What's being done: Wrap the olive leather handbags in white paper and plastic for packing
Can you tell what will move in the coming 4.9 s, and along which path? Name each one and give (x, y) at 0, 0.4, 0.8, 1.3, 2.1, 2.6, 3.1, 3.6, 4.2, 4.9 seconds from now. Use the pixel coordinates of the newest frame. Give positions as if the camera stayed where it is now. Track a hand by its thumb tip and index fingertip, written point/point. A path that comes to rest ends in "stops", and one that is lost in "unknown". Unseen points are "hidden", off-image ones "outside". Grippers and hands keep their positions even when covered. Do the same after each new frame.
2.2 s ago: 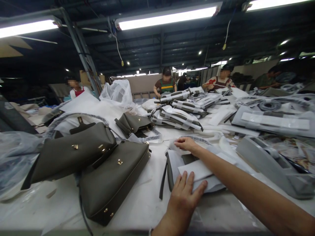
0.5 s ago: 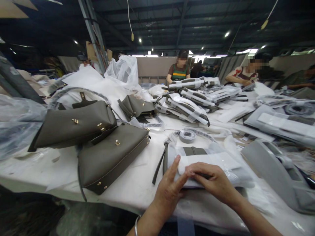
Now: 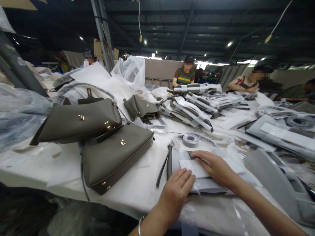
olive handbag wrapped in white paper: (209, 169) (207, 169) (205, 169) (206, 170) (203, 170) (206, 173) (212, 176) (210, 175) (210, 172) (211, 175)
left hand: (192, 193)/(195, 177) (189, 186)/(193, 177) (189, 183)/(193, 176) (194, 189)/(194, 177) (197, 194)/(196, 179) (191, 193)/(196, 179) (192, 193)/(195, 176) (189, 194)/(197, 171) (187, 193)/(195, 168) (186, 193)/(196, 178)
right hand: (198, 159)/(192, 157) (190, 162)/(183, 156) (186, 161)/(179, 159) (177, 151)/(177, 152) (177, 150)/(175, 152) (197, 168)/(189, 159) (194, 187)/(191, 182) (201, 191)/(191, 179) (193, 171)/(188, 170) (203, 204)/(193, 200)

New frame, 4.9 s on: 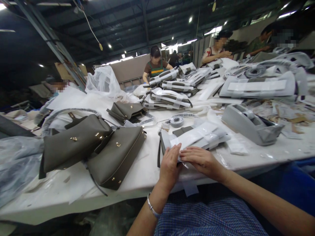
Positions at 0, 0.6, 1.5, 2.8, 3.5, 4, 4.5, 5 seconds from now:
translucent tape strip: (190, 186) (190, 186) (194, 183) (184, 153) stops
clear tape piece: hidden hidden hidden hidden hidden hidden (293, 123) (292, 147)
left hand: (180, 161)/(182, 146) (183, 163)/(184, 151) (181, 161)/(185, 152) (179, 160)/(182, 153) (176, 160)/(183, 150) stops
right hand: (189, 161)/(181, 161) (196, 161)/(188, 161) (208, 185)/(194, 184) (179, 144)/(180, 145) (233, 116)/(231, 116) unknown

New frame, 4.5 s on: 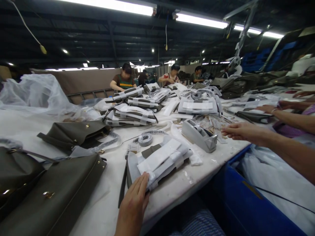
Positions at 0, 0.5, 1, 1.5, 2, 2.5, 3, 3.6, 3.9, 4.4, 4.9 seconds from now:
clear tape piece: (221, 134) (224, 152) (232, 151) (181, 170) (146, 170) (145, 169) (145, 170) (144, 170) (144, 169) (146, 166) (146, 167)
right hand: (222, 125)/(227, 129) (223, 146)/(222, 148) (235, 150)/(230, 150) (184, 168)/(181, 166) (151, 174)/(155, 169) (147, 169)/(148, 166) (147, 168)/(146, 166) (144, 171)/(144, 163) (142, 171)/(142, 159) (138, 152)/(142, 152) (137, 159)/(140, 158)

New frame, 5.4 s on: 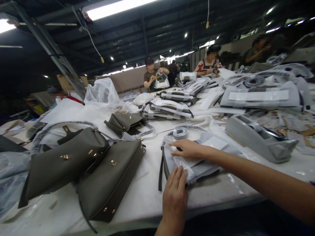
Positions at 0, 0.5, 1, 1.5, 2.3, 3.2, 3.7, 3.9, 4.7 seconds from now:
olive handbag wrapped in white paper: (196, 158) (199, 155) (178, 160) (176, 162) (175, 161) (174, 160) (171, 160) stops
left hand: (180, 184)/(186, 170) (184, 184)/(187, 168) (186, 177)/(192, 157) (186, 178)/(196, 167) (188, 180)/(193, 164) (182, 168)/(185, 158) (181, 169)/(185, 160) (181, 169)/(185, 159) (182, 170)/(186, 164)
right hand: (172, 153)/(169, 147) (220, 142)/(217, 135) (218, 175)/(213, 154) (214, 179)/(200, 171) (207, 182)/(200, 168) (195, 171)/(199, 170) (194, 168)/(195, 170) (193, 169)/(194, 169) (187, 166)/(193, 171)

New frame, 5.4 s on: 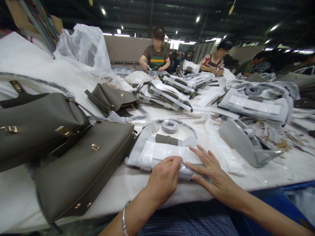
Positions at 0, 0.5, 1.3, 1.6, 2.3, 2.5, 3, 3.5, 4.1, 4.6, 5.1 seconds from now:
olive handbag wrapped in white paper: (166, 155) (167, 155) (170, 155) (172, 155) (181, 155) (182, 155) (182, 156) (179, 157) (182, 158) (180, 157) (184, 161)
left hand: (178, 167)/(184, 162) (184, 169)/(184, 160) (187, 166)/(190, 166) (185, 165)/(189, 167) (190, 167)/(188, 167) (192, 170)/(190, 170) (192, 167)/(193, 169) (189, 164)/(189, 165) (191, 163)/(189, 166) (189, 156)/(187, 156) (192, 161)/(192, 163)
right hand: (191, 177)/(183, 164) (193, 175)/(185, 164) (193, 180)/(186, 167) (193, 178)/(187, 169) (192, 179)/(186, 168) (191, 178)/(186, 168) (191, 179)/(188, 170) (190, 178)/(187, 170) (190, 178)/(187, 171) (191, 179)/(187, 171) (190, 181)/(186, 168)

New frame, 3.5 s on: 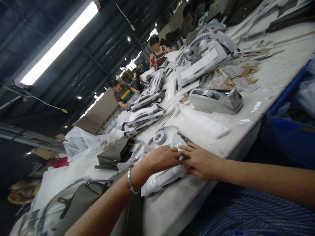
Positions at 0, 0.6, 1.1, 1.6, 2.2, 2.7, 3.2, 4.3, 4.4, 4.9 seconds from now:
left hand: (176, 164)/(176, 164) (174, 163)/(176, 166) (173, 157)/(172, 158) (169, 164)/(170, 165) (152, 152)/(155, 154) (168, 166)/(173, 160) (176, 181)/(177, 170) (178, 177)/(180, 170) stops
right hand: (184, 173)/(182, 167) (184, 174)/(181, 168) (184, 174)/(182, 168) (184, 177)/(178, 167) (178, 178)/(178, 168) (180, 177)/(177, 168) (190, 172)/(179, 170) (199, 204)/(195, 208) (197, 203)/(195, 207) (188, 172)/(179, 171)

